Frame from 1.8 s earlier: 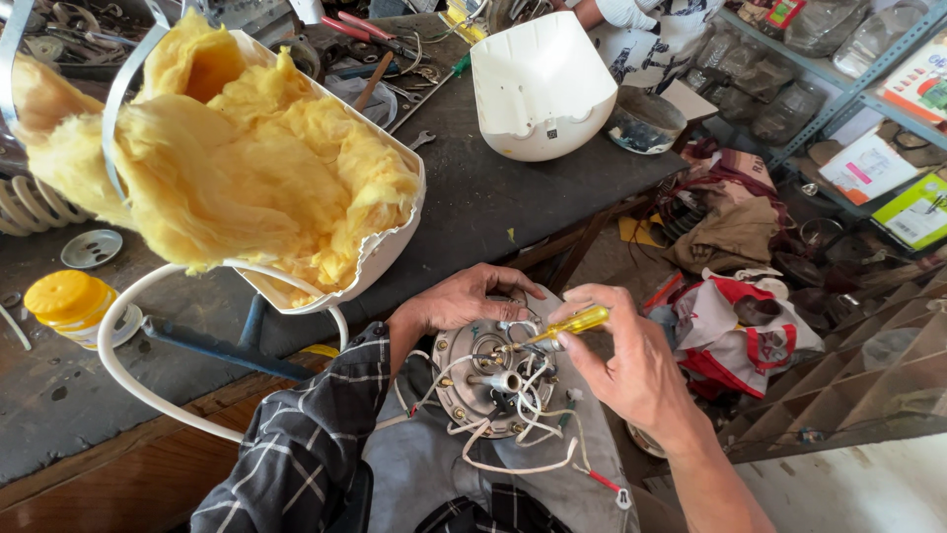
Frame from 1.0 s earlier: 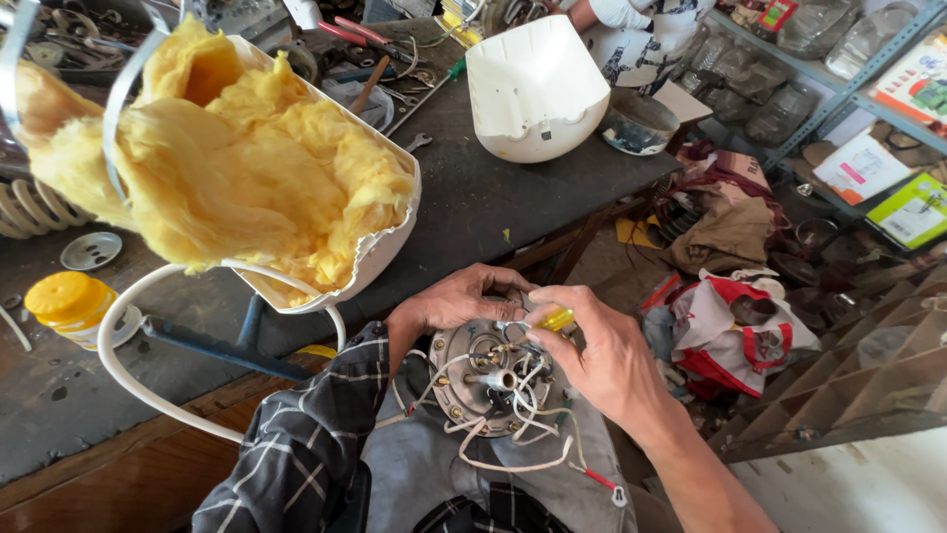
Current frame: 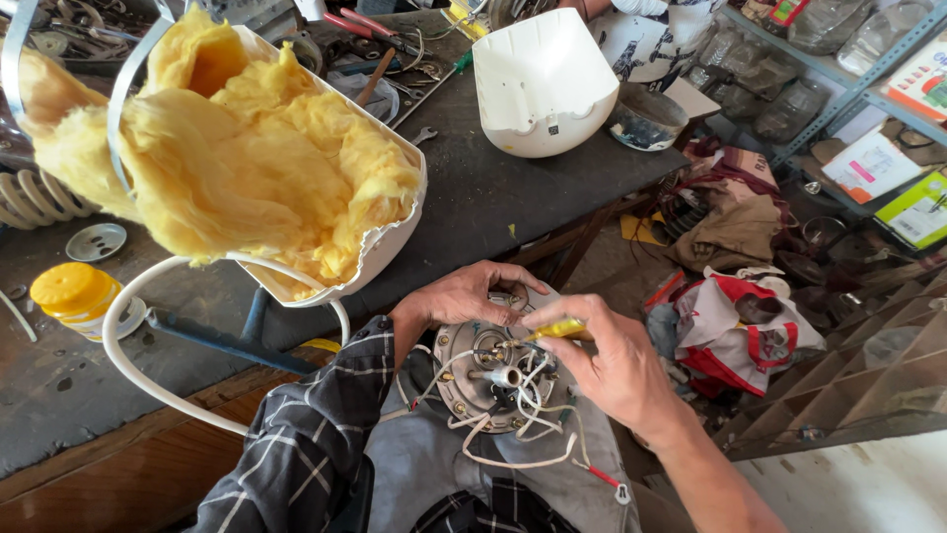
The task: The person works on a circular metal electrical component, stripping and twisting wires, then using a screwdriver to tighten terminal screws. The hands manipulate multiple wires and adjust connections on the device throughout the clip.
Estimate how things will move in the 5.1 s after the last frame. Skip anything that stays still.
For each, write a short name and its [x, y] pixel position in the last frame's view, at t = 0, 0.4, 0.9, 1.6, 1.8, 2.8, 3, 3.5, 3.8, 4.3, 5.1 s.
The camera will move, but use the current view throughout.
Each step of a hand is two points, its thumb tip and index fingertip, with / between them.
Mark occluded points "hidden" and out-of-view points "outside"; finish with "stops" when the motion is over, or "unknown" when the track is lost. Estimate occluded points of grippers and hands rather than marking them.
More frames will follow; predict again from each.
yellow-handled screwdriver: [552, 330] [547, 327] [548, 327] [533, 341] [559, 326] [547, 333] [543, 330] [556, 326] [548, 326] [541, 329] [551, 318]
right hand: [542, 340]/[553, 310] [538, 339]/[550, 288] [539, 339]/[543, 286] [530, 350]/[521, 314] [556, 332]/[561, 295] [535, 333]/[553, 291] [538, 338]/[548, 286] [540, 325]/[564, 277] [536, 334]/[546, 283] [538, 336]/[546, 286] [538, 321]/[556, 272]

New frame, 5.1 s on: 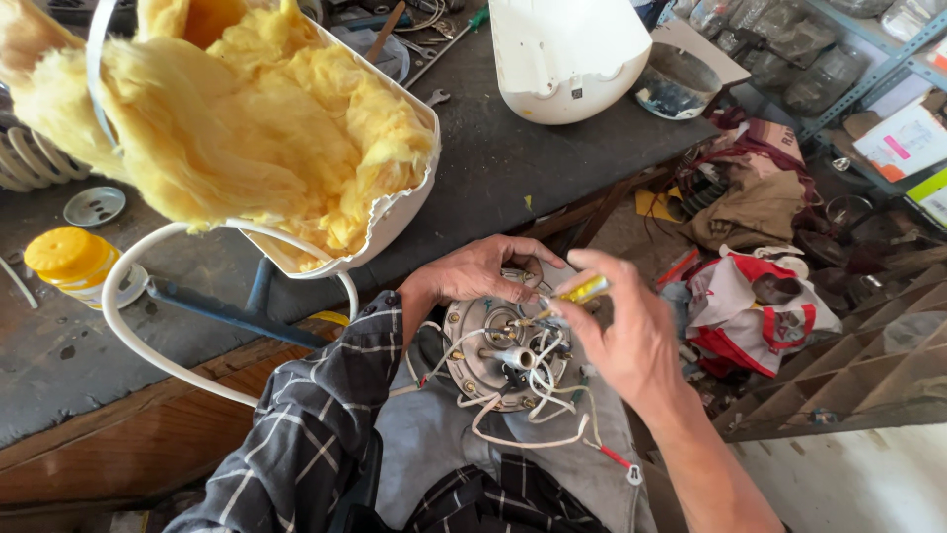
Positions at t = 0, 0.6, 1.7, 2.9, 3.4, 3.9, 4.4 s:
yellow-handled screwdriver: [570, 296] [555, 307] [560, 311] [567, 362] [556, 362] [573, 374] [593, 353]
right hand: [555, 299]/[577, 248] [548, 316]/[562, 275] [550, 319]/[562, 292] [542, 377]/[552, 343] [538, 384]/[558, 347] [572, 386]/[581, 345] [597, 367]/[592, 338]

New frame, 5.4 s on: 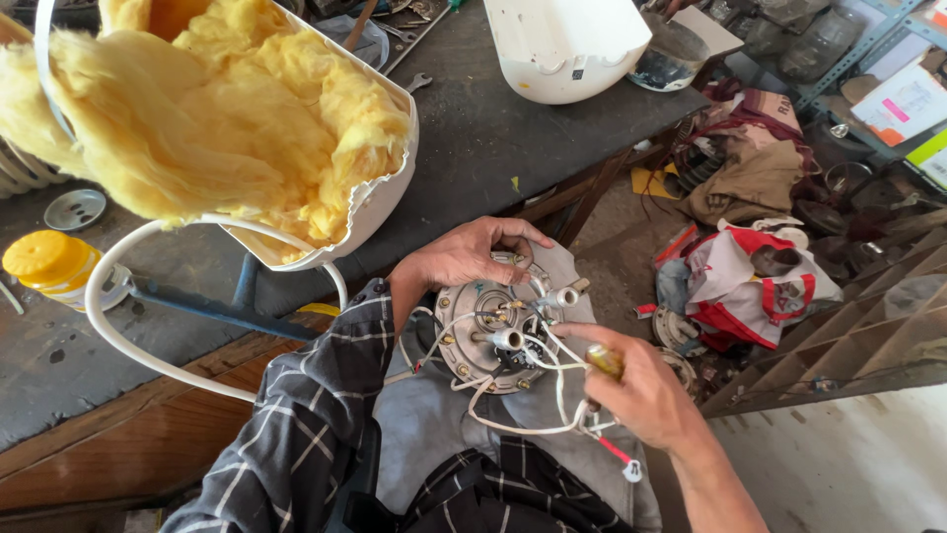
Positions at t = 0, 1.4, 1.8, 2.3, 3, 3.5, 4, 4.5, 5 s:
yellow-handled screwdriver: [601, 363] [568, 340] [570, 338] [664, 280] [560, 295] [562, 305] [560, 303] [557, 299] [548, 306]
left hand: [526, 285]/[553, 250] [524, 286]/[553, 233] [523, 289]/[554, 225] [524, 289]/[552, 235] [523, 292]/[553, 238] [522, 293]/[553, 238] [524, 293]/[553, 230] [525, 289]/[551, 222] [527, 287]/[554, 222]
right hand: [586, 379]/[558, 328] [539, 372]/[545, 313] [544, 375]/[537, 318] [628, 279]/[632, 267] [550, 307]/[571, 268] [556, 314]/[579, 286] [554, 313]/[569, 290] [544, 307]/[559, 281] [539, 315]/[556, 277]

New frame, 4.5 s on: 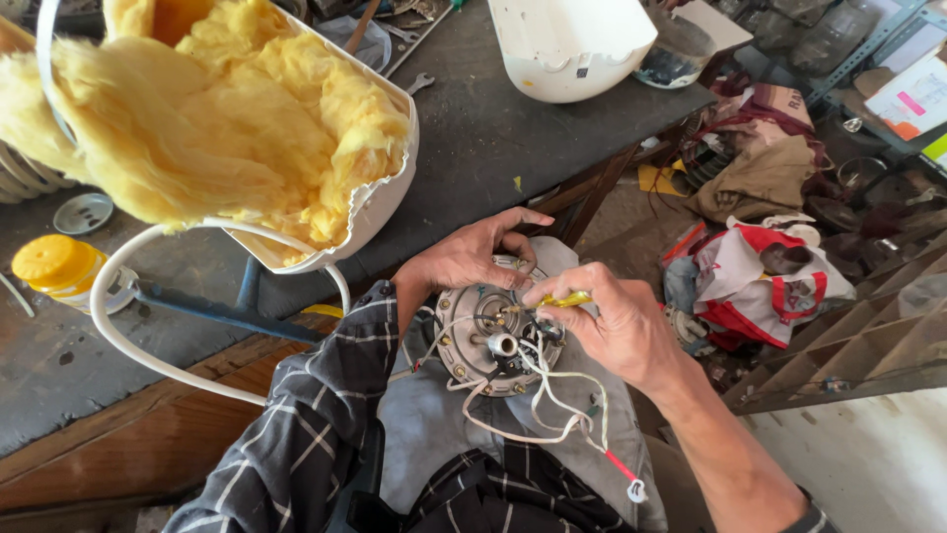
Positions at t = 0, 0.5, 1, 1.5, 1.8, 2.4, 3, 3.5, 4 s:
yellow-handled screwdriver: [556, 301] [547, 309] [536, 307] [584, 330] [610, 342] [657, 365] [627, 423] [642, 356] [677, 362]
left hand: [525, 291]/[551, 222] [527, 288]/[554, 222] [528, 286]/[554, 222] [524, 288]/[551, 219] [519, 288]/[548, 214] [523, 274]/[541, 230] stops
right hand: [544, 309]/[559, 283] [538, 317]/[555, 279] [537, 319]/[542, 294] [523, 329]/[523, 307] [513, 330]/[510, 310] [630, 375]/[615, 353] [628, 448]/[594, 450] [652, 319]/[622, 375] [640, 370]/[628, 333]

